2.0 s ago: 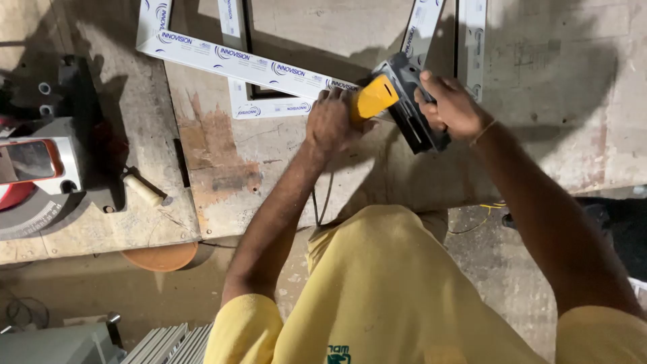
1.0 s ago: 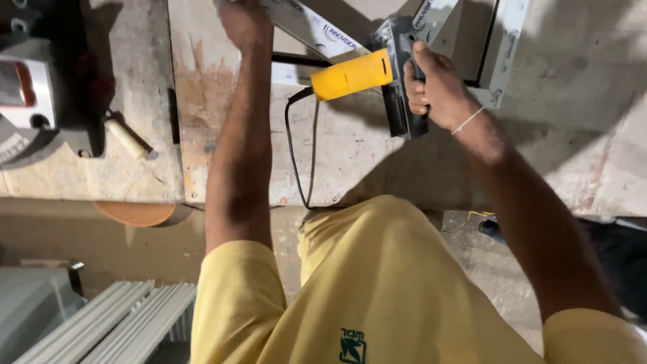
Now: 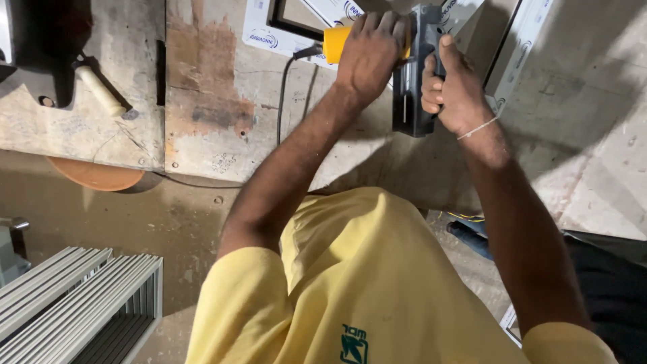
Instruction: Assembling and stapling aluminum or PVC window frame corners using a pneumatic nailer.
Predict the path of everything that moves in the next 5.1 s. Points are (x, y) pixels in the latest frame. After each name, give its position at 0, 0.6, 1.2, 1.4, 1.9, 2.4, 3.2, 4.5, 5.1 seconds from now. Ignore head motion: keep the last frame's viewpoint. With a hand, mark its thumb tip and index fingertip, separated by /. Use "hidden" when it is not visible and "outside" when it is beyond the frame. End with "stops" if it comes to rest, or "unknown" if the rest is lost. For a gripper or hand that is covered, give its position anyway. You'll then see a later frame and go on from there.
yellow and black corded power tool: (402, 59) (404, 86) (407, 92) (404, 81) (407, 95) (404, 85) (428, 179) (428, 155) (432, 182)
white PVC window frame: (339, 12) (339, 12) (339, 12) (339, 12) (339, 12) (339, 12) (339, 12) outside (523, 16)
white PVC window frame: (303, 42) (303, 42) (303, 42) (303, 42) (303, 42) (303, 42) (303, 42) (303, 42) (451, 2)
left hand: (393, 53)/(399, 22) (388, 109)/(397, 83) (390, 120)/(396, 99) (383, 94)/(400, 60) (393, 124)/(400, 101) (380, 112)/(405, 62) (385, 122)/(396, 63) (498, 52)/(477, 11) outside
right hand: (450, 36)/(432, 67) (451, 39)/(432, 69) (456, 41)/(437, 70) (456, 42)/(436, 71) (455, 46)/(437, 76) (456, 41)/(438, 71) (456, 185)/(445, 201) (456, 165)/(442, 183) (460, 187)/(444, 203)

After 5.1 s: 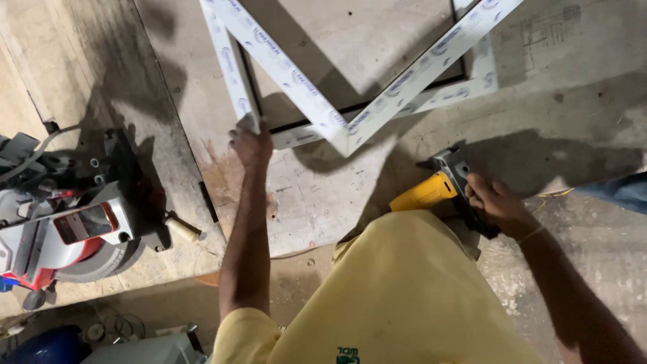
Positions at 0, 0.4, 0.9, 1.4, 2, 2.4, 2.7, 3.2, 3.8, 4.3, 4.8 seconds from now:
yellow and black corded power tool: (445, 188) (471, 201) (451, 72) (436, 85) (417, 93) (407, 104) (406, 116) (408, 103) (412, 109) stops
white PVC window frame: (349, 71) (349, 71) (349, 71) (398, 57) (400, 64) (369, 75) stops
white PVC window frame: (354, 66) (374, 62) (342, 100) stops
left hand: (267, 119)/(246, 121) (350, 129)/(326, 117) (408, 104)/(392, 73) (388, 71)/(387, 41) (378, 72)/(387, 55) (422, 106)/(416, 84) (423, 134)/(421, 114) (414, 91)/(414, 71) (421, 114)/(422, 88) (420, 148)/(422, 122) (422, 127)/(424, 95)
right hand: (472, 179)/(470, 199) (497, 195)/(484, 202) (506, 61)/(489, 82) (486, 66)/(470, 89) (468, 82)/(454, 106) (455, 81)/(444, 104) stops

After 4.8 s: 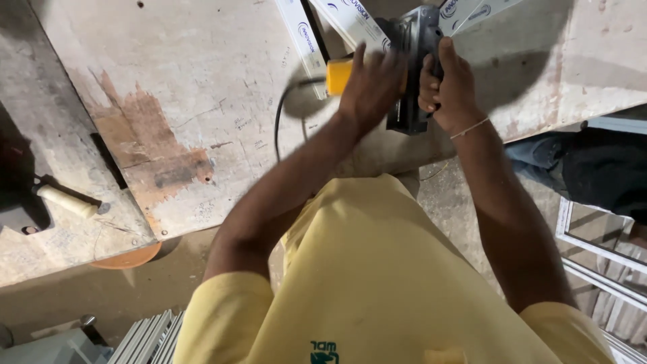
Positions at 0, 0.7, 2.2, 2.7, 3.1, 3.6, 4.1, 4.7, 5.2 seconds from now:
yellow and black corded power tool: (404, 73) (409, 75) (168, 98) (118, 59) stops
white PVC window frame: (362, 20) (362, 20) (362, 20) outside outside hidden outside outside outside
left hand: (397, 92)/(405, 53) (404, 91)/(406, 50) (197, 136)/(160, 126) (237, 98)/(216, 84) outside outside (402, 44)/outside (428, 68)/(412, 10) outside
right hand: (450, 39)/(430, 65) (456, 41)/(433, 66) (268, 108)/(272, 80) (380, 47)/(373, 50) (347, 116)/(355, 117) (504, 4)/outside outside outside outside

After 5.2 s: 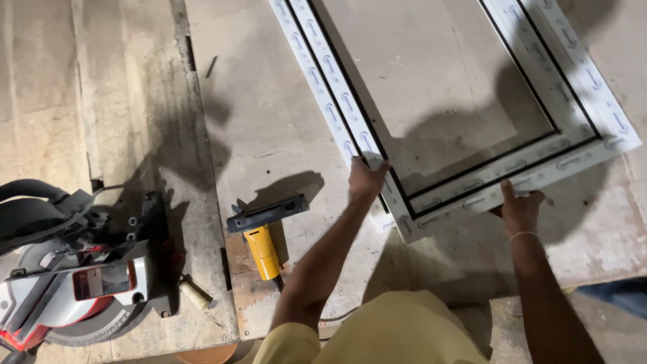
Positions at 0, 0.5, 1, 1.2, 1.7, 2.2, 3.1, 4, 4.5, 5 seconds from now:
white PVC window frame: (450, 96) (427, 70) (405, 60) (411, 71) (425, 109) (443, 135) (509, 141) (592, 311) outside outside
white PVC window frame: (430, 86) (430, 86) (426, 51) (435, 60) (443, 99) (465, 126) (584, 154) (639, 263) outside outside
left hand: (388, 162)/(369, 164) (377, 169)/(347, 158) (360, 159)/(329, 143) (357, 171)/(328, 153) (341, 195)/(324, 177) (349, 126)/(321, 116) (379, 133)/(356, 112) unknown
right hand: (506, 189)/(530, 188) (497, 193)/(508, 201) (545, 122)/(581, 105) (551, 148)/(578, 146) (523, 250)/(542, 259) (539, 153)/(551, 157) outside outside/(637, 236) (379, 284)/(352, 315) outside

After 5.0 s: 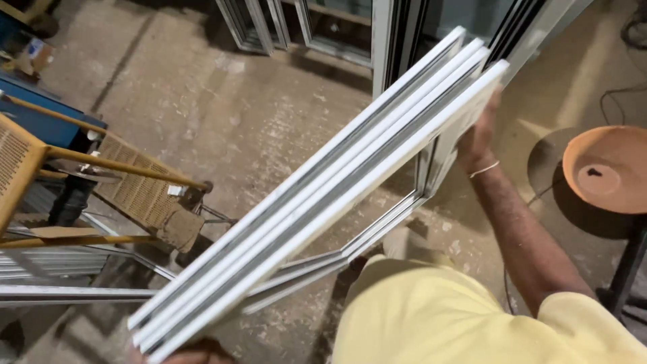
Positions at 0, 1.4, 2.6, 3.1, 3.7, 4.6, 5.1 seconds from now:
white PVC window frame: (323, 207) (466, 266) (380, 183) (473, 22) (473, 22) hidden hidden
white PVC window frame: (308, 187) (472, 245) (380, 165) outside outside hidden hidden
right hand: (498, 95)/(471, 71) outside (604, 164)/(642, 159) (537, 189)/(549, 186) (632, 253)/(608, 254) outside unknown

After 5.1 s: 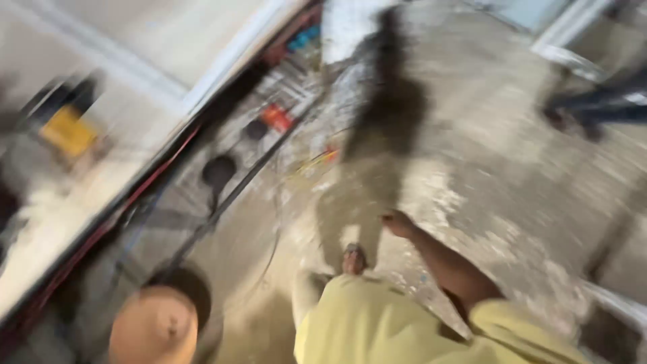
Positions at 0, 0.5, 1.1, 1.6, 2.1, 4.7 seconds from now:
large white PVC window frame: (152, 45) (152, 45) (124, 130) (201, 113) (153, 112) (95, 217)
right hand: (378, 220)/(381, 218) (391, 261)/(396, 259) (408, 296)/(416, 302) (316, 161)/(319, 164) (238, 158)/(242, 131) unknown

